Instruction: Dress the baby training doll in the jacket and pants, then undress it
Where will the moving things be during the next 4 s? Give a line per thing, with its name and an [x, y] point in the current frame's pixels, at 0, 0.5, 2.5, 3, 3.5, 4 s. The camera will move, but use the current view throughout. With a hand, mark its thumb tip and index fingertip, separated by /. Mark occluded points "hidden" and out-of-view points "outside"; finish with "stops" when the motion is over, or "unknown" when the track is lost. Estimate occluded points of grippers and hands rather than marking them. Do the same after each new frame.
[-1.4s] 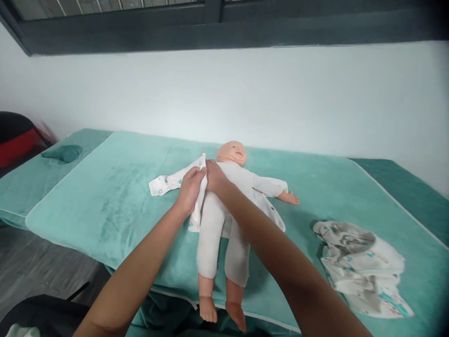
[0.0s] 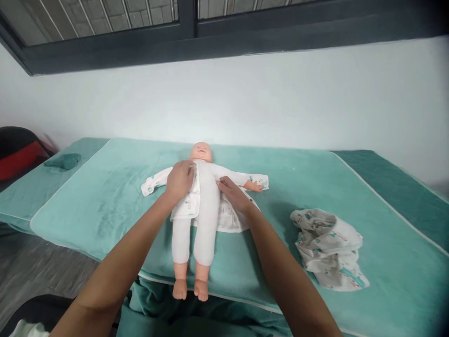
baby training doll: [201, 197] [200, 197] hidden [197, 198] [189, 198] [191, 199]
white patterned baby jacket: [224, 208] [225, 208] hidden [230, 203] [231, 201] [232, 197]
left hand: [194, 170]/[197, 167] [180, 176]/[181, 167] [144, 176]/[143, 172] [229, 178]/[242, 175] [218, 172]/[225, 170] [229, 181]/[228, 172]

